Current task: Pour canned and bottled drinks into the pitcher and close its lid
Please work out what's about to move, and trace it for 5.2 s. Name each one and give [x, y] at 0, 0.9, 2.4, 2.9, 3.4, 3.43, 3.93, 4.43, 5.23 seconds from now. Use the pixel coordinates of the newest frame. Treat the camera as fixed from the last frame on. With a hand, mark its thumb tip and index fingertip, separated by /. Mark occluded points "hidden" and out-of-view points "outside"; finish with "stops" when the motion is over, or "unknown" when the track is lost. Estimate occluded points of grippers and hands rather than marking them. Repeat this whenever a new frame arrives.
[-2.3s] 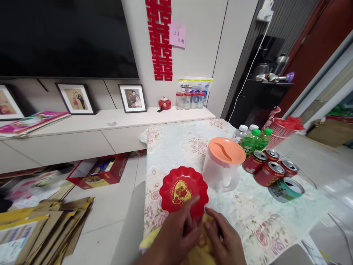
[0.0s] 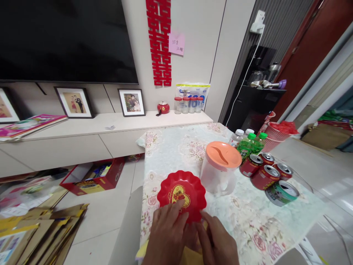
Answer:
orange pitcher lid: [223, 155] [218, 153] [180, 184] [172, 170] [167, 161] [168, 160] [166, 161] [164, 164] [185, 200]
teal green drink can: [282, 193] [282, 193] [282, 193] [282, 193] [283, 193] [282, 194] [249, 233] [230, 239] [227, 231]
right hand: [203, 224]/[200, 212] [221, 154]/[228, 159] [205, 215]/[202, 229] [281, 195]/[299, 198] [272, 185]/[308, 183] [272, 186]/[308, 184] [252, 251]/[260, 200] [231, 258]/[235, 203] [228, 249]/[240, 198]

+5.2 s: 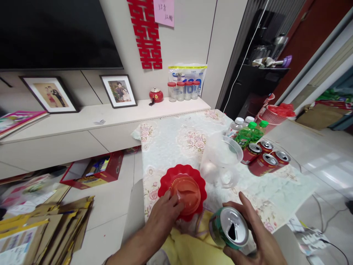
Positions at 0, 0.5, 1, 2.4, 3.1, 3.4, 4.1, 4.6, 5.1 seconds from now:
teal green drink can: [228, 227] [222, 220] [201, 202] [217, 150] [218, 151] [219, 151] [219, 152] [220, 151] [224, 151]
left hand: [175, 207]/[180, 212] [198, 261]/[200, 187] [207, 227]/[205, 188] [208, 160]/[219, 141] [204, 155]/[222, 141] [204, 153]/[222, 141] [201, 152]/[222, 140] [203, 149]/[223, 139] [207, 146]/[225, 140]
right hand: [228, 241]/[241, 195] [221, 242]/[228, 189] [240, 184]/[245, 177] [247, 195]/[239, 208] stops

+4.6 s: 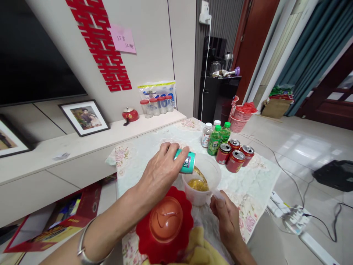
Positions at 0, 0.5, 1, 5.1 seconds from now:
teal green drink can: [184, 162] [186, 161] [192, 163] [133, 200]
red herbal tea can: [236, 161] [236, 161] [236, 161] [181, 249]
left hand: [171, 163]/[186, 149] [172, 159]/[188, 149] [182, 158]/[195, 151] outside/[193, 222]
right hand: [217, 197]/[215, 211] [217, 197]/[215, 212] [216, 198]/[215, 211] outside/[185, 231]

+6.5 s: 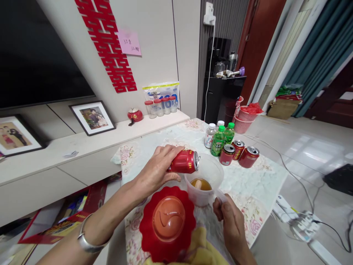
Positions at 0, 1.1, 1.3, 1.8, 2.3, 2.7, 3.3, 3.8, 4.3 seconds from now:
red herbal tea can: [183, 161] [186, 160] [187, 160] [188, 158] [190, 158] [191, 158] [193, 160] [196, 163] [197, 169]
left hand: [184, 176]/[187, 148] [174, 166]/[186, 150] [172, 164]/[186, 149] [170, 160]/[185, 149] [174, 155]/[188, 148] [177, 153]/[189, 148] [179, 154]/[191, 149] [183, 155]/[196, 151] [184, 164]/[196, 157]

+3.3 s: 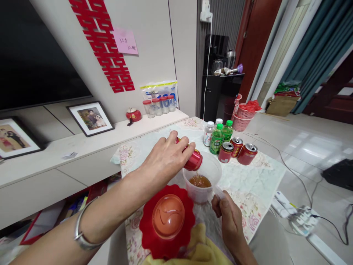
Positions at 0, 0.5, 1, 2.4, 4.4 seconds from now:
red herbal tea can: [190, 158] [193, 161] [194, 166] [121, 178] [132, 179]
red herbal tea can: [247, 154] [247, 154] [247, 154] [247, 154] [207, 247]
left hand: [176, 152]/[189, 147] [181, 153]/[193, 149] [182, 162]/[194, 155] [130, 187]/[127, 168] outside/[200, 216]
right hand: [221, 197]/[216, 211] [222, 197]/[215, 212] [222, 197]/[215, 211] [224, 200]/[218, 213] [208, 264]/[198, 217]

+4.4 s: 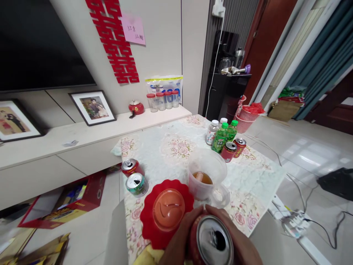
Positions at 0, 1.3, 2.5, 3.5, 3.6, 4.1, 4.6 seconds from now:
red herbal tea can: [211, 241] [184, 161] [189, 157] [190, 158] [191, 158] [194, 158] [198, 159]
left hand: outside/[202, 212] [181, 175]/[184, 151] [184, 166]/[191, 153] [184, 165]/[191, 153] [184, 164]/[191, 153] [189, 164]/[190, 154] [194, 165]/[190, 156]
right hand: [215, 258]/[203, 212] [224, 194]/[218, 206] stops

